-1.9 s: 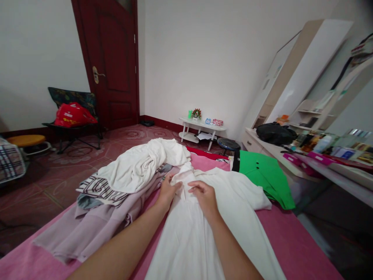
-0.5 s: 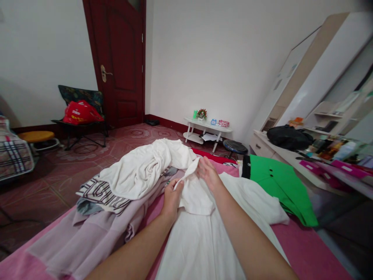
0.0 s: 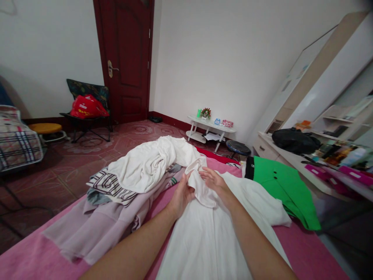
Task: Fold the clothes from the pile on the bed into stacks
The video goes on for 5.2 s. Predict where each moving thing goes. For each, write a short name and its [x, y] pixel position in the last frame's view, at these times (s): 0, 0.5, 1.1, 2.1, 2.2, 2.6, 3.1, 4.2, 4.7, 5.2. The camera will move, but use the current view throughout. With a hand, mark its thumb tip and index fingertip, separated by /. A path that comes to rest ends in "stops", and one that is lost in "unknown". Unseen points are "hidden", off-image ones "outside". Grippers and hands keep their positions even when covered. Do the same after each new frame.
white T-shirt with blue lettering: [213, 229] [215, 229] [214, 233] [217, 228] [216, 228] [214, 229] [220, 234] [221, 235] [221, 233] [220, 223]
left hand: [187, 173]/[199, 171] [189, 176]/[201, 183] [193, 177]/[188, 169] [204, 162]/[207, 156] [204, 166]/[207, 156] [216, 199]/[211, 184] [226, 223]/[220, 198] [219, 199]/[219, 200] [212, 198]/[212, 192] [211, 198]/[212, 195]
right hand: [204, 180]/[203, 168] [220, 186]/[214, 187] [219, 188]/[217, 191] [227, 196]/[232, 183] [228, 196]/[233, 185] [229, 195]/[233, 187] [232, 193]/[232, 188] [227, 193]/[221, 193] [240, 194]/[240, 185] unknown

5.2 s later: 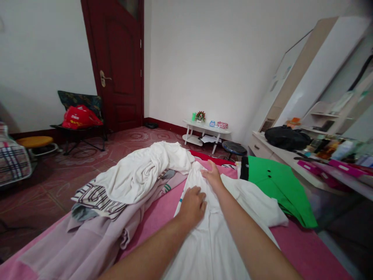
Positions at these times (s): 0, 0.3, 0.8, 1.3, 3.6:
white T-shirt with blue lettering: [216, 229] [215, 226] [215, 225] [214, 226] [232, 241]
left hand: [205, 203]/[207, 200] [205, 203]/[207, 199] [205, 202]/[207, 198] [204, 203]/[207, 195] [238, 215]/[231, 199]

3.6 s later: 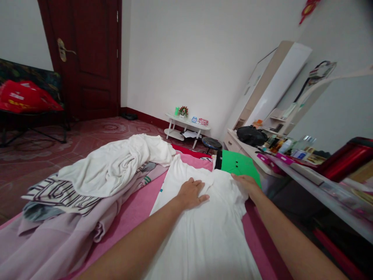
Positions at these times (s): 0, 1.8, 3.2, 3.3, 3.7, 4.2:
white T-shirt with blue lettering: [204, 219] [194, 233] [179, 245] [180, 236] [188, 226] [189, 220]
right hand: [232, 174]/[237, 178] [224, 168]/[221, 160] unknown

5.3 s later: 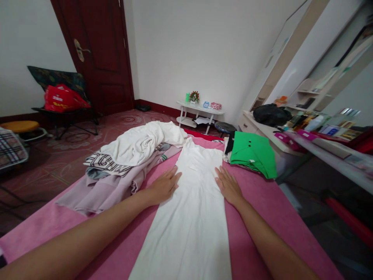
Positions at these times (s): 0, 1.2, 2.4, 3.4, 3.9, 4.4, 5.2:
white T-shirt with blue lettering: [194, 202] [198, 205] [221, 136] [205, 170] [206, 171] [207, 177] [207, 175]
right hand: [217, 178]/[216, 169] [221, 188]/[217, 184] [254, 125]/[255, 123] [212, 190]/[211, 176] [214, 180]/[212, 184] [208, 156]/[211, 152] [216, 174]/[218, 168]

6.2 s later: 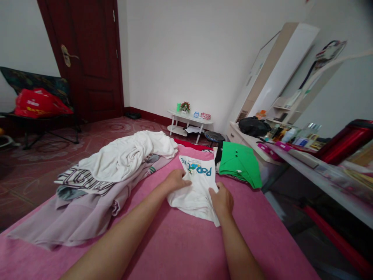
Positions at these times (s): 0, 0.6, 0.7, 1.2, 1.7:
white T-shirt with blue lettering: [197, 187] [203, 189] [204, 184] [246, 138] [243, 148]
left hand: [191, 184]/[186, 181] [192, 171]/[192, 180] [190, 171]/[190, 179] [194, 182]/[194, 187] [195, 182]/[195, 187]
right hand: [212, 187]/[214, 186] [208, 179]/[204, 179] [212, 176]/[208, 174] [250, 140]/[250, 139] [246, 145]/[248, 146]

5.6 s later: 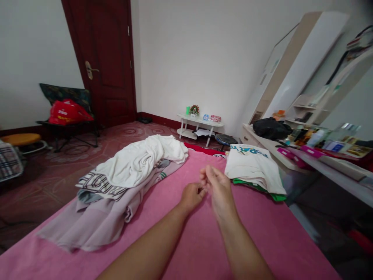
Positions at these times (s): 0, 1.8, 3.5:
plain white garment: [140, 157] [177, 146] [225, 228]
left hand: [205, 191]/[206, 194] [184, 143]/[190, 146] [192, 184]/[194, 176]
right hand: [210, 168]/[204, 175] [225, 189]/[221, 189] unknown

